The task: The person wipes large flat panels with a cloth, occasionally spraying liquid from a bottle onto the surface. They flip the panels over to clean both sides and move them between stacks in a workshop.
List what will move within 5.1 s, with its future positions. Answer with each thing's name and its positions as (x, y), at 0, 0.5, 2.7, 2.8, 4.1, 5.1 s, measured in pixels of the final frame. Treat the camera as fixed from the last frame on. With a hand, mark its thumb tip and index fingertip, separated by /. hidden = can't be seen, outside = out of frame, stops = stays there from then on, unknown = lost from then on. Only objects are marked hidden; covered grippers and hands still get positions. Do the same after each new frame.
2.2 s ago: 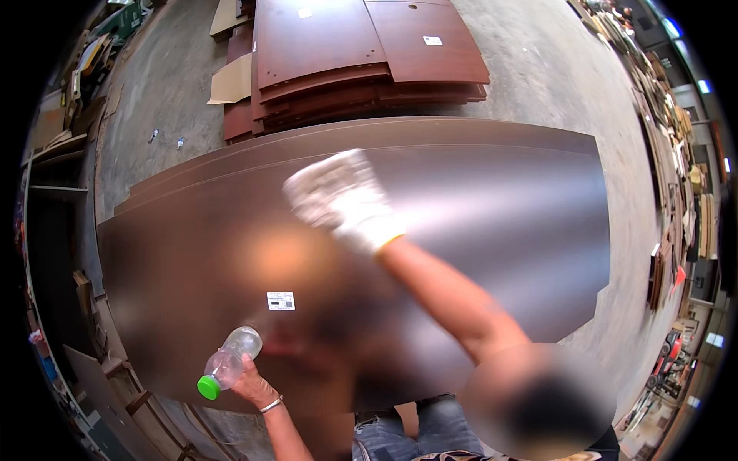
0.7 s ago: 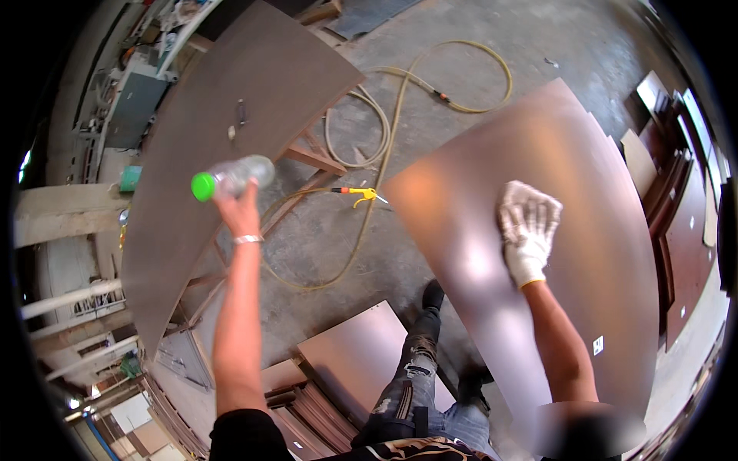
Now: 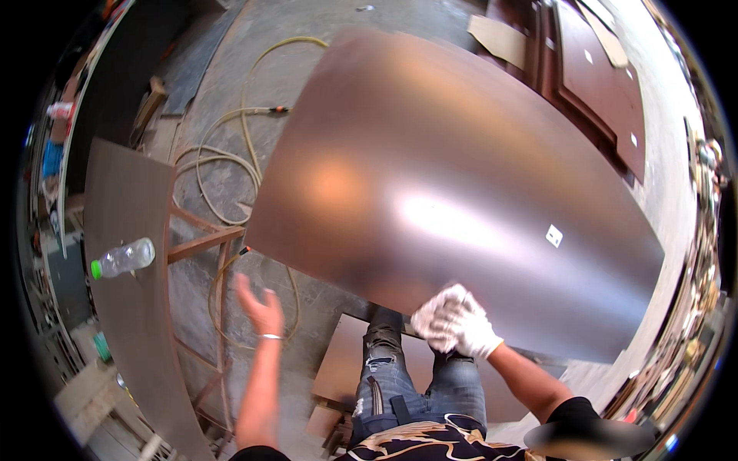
beige cleaning cloth: (441, 316) (397, 261) (642, 385) (645, 370) (522, 343) (564, 380)
large panel with brown and white faces: (473, 207) (484, 223) (629, 323) (633, 301) (562, 266) (560, 277)
left hand: (268, 290)/(238, 273) (414, 350)/(417, 322) (718, 300)/(714, 291) unknown
right hand: (450, 336)/(433, 323) (422, 259)/(422, 232) (654, 402)/(654, 397) (660, 382)/(661, 377) (538, 352)/(536, 352) (574, 381)/(573, 382)

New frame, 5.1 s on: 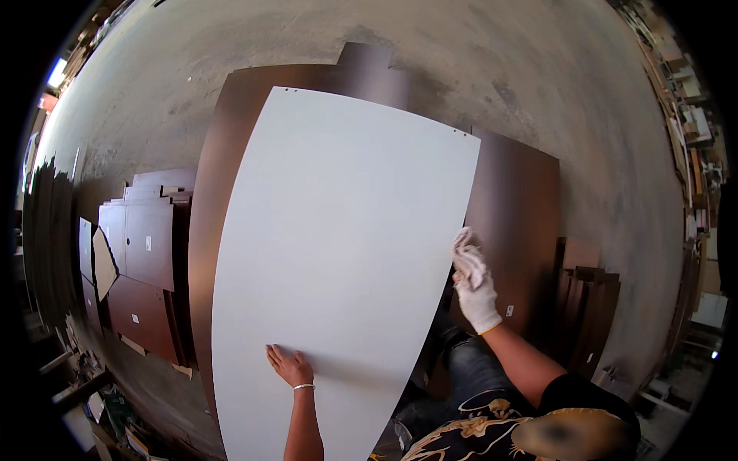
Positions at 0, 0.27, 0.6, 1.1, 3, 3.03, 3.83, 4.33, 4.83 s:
beige cleaning cloth: (467, 254) (387, 366) (444, 204) (399, 125) (381, 314) (381, 316) (389, 320) stops
large panel with brown and white faces: (329, 282) (334, 258) stops
long dark brown panel: (513, 242) (513, 242) (513, 242) (513, 242) (513, 242) (513, 242) (511, 270) stops
left hand: (290, 352)/(270, 343) (313, 265)/(289, 258) (317, 256)/(289, 250) (323, 258)/(294, 251) (311, 240)/(282, 231) (309, 239)/(280, 230) (311, 248)/(286, 238) (306, 255)/(280, 244) (310, 255)/(286, 242)
right hand: (459, 268)/(466, 254) (392, 368)/(375, 354) (445, 225)/(448, 197) (402, 136)/(403, 117) (403, 341)/(385, 323) (403, 351)/(380, 336) (456, 282)/(453, 275) (447, 287)/(445, 279) (451, 283)/(451, 276)

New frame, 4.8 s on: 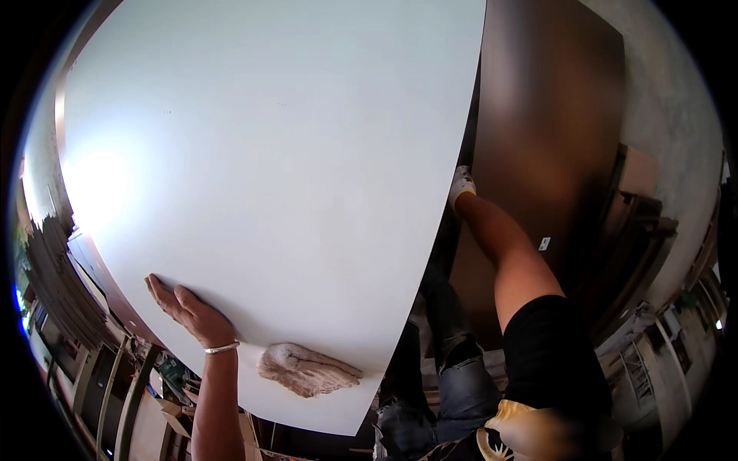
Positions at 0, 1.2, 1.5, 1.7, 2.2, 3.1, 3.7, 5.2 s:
beige cleaning cloth: (307, 370) (307, 370) (307, 370) (307, 370) (307, 370) (312, 353) (421, 181) outside
long dark brown panel: (544, 167) (535, 200) (514, 200) (526, 209) (515, 220) (520, 229) stops
left hand: (175, 289)/(150, 275) (160, 239)/(146, 226) (146, 247)/(126, 242) (152, 233)/(135, 226) (146, 205)/(140, 187) (300, 389)/(276, 386) (277, 369)/(249, 363) (410, 430)/(411, 426)
right hand: (457, 195)/(456, 184) (458, 283)/(458, 272) (439, 297)/(443, 293) (446, 321)/(449, 321) (439, 322)/(439, 322) (309, 365)/(290, 347) (384, 209)/(435, 144) outside/(337, 460)

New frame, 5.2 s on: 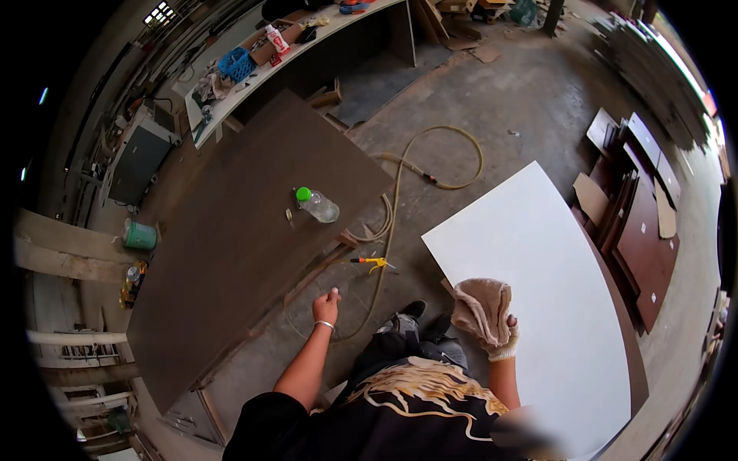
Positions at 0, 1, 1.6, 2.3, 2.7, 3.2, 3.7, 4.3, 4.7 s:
beige cleaning cloth: (481, 309) (458, 264) (468, 274) (443, 233) (427, 259) (502, 319) (595, 302) (589, 276) (589, 272)
clear plastic bottle with green cap: (318, 205) (367, 193) (462, 197) (388, 171) (314, 186) stops
left hand: (338, 295)/(333, 290) (366, 209)/(361, 191) (465, 201)/(471, 203) (394, 177)/(400, 176) (322, 191)/(309, 181) (338, 251)/(333, 236) (497, 246)/(505, 227) (496, 250)/(505, 228) (504, 259)/(509, 237)
right hand: (513, 320)/(492, 300) (468, 273)/(467, 271) (478, 293)/(472, 278) (459, 245)/(451, 229) (446, 266)/(436, 254) (491, 319)/(495, 308) (588, 296)/(596, 294) (584, 272)/(591, 268) (580, 262)/(584, 254)

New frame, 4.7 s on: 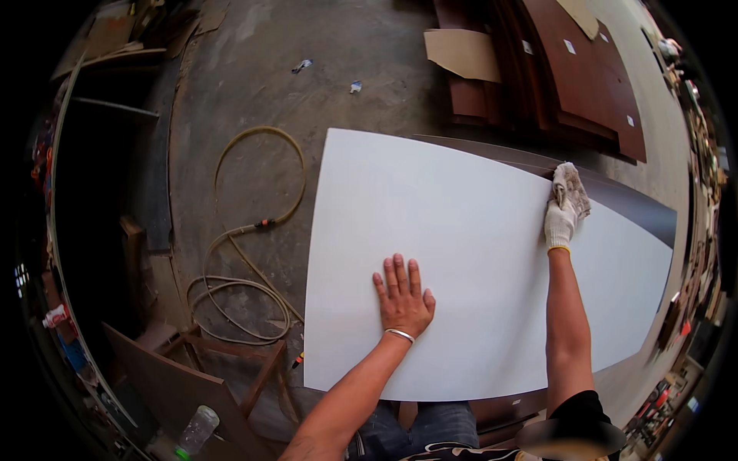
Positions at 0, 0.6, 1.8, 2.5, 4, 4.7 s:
beige cleaning cloth: (570, 192) (325, 276) (325, 281) (386, 183) (430, 388) (469, 391)
large panel with brown and white faces: (484, 267) (484, 267) (484, 267) (484, 267) (463, 296) (454, 308)
left hand: (428, 292)/(411, 259) (342, 369)/(322, 351) (311, 380)/(317, 369) (307, 371)/(327, 363) (284, 357)/(293, 353) (321, 374)/(317, 360)
right hand: (546, 186)/(545, 166) (344, 286)/(320, 279) (344, 301)/(320, 289) (378, 224)/(375, 199) (408, 400)/(410, 385) (436, 392)/(457, 378)

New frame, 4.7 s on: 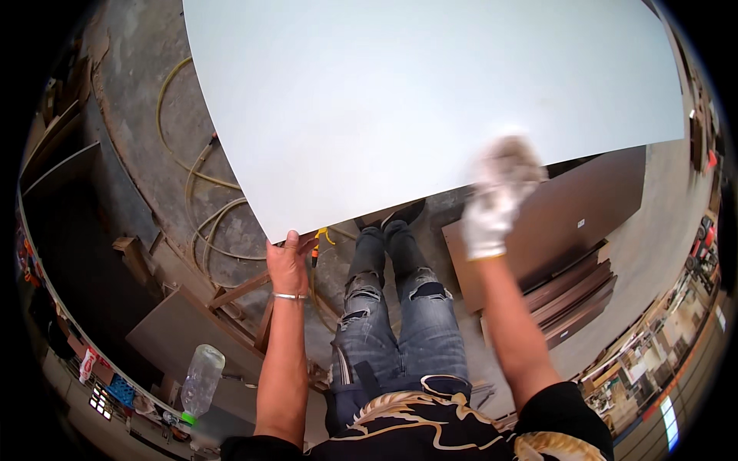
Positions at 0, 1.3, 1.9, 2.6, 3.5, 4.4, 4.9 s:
beige cleaning cloth: (509, 168) (409, 188) (402, 189) (548, 193) (363, 276) (380, 253) (467, 174)
clear plastic bottle with green cap: (201, 381) (201, 381) (201, 381) (201, 381) (220, 321) (312, 272) (259, 346)
large panel with brown and white faces: (432, 81) (417, 72) (430, 81) (443, 66) stops
left hand: (293, 229)/(288, 218) (275, 218)/(294, 216) (270, 216)/(286, 220) (258, 366)/(245, 362) (227, 319)/(206, 310) (295, 282)/(289, 275) (277, 339)/(255, 331)
right hand: (461, 187)/(480, 154) (395, 217)/(382, 191) (387, 213)/(381, 178) (555, 196)/(542, 188) (375, 280)/(362, 258) (410, 247)/(364, 237) (442, 204)/(452, 169)

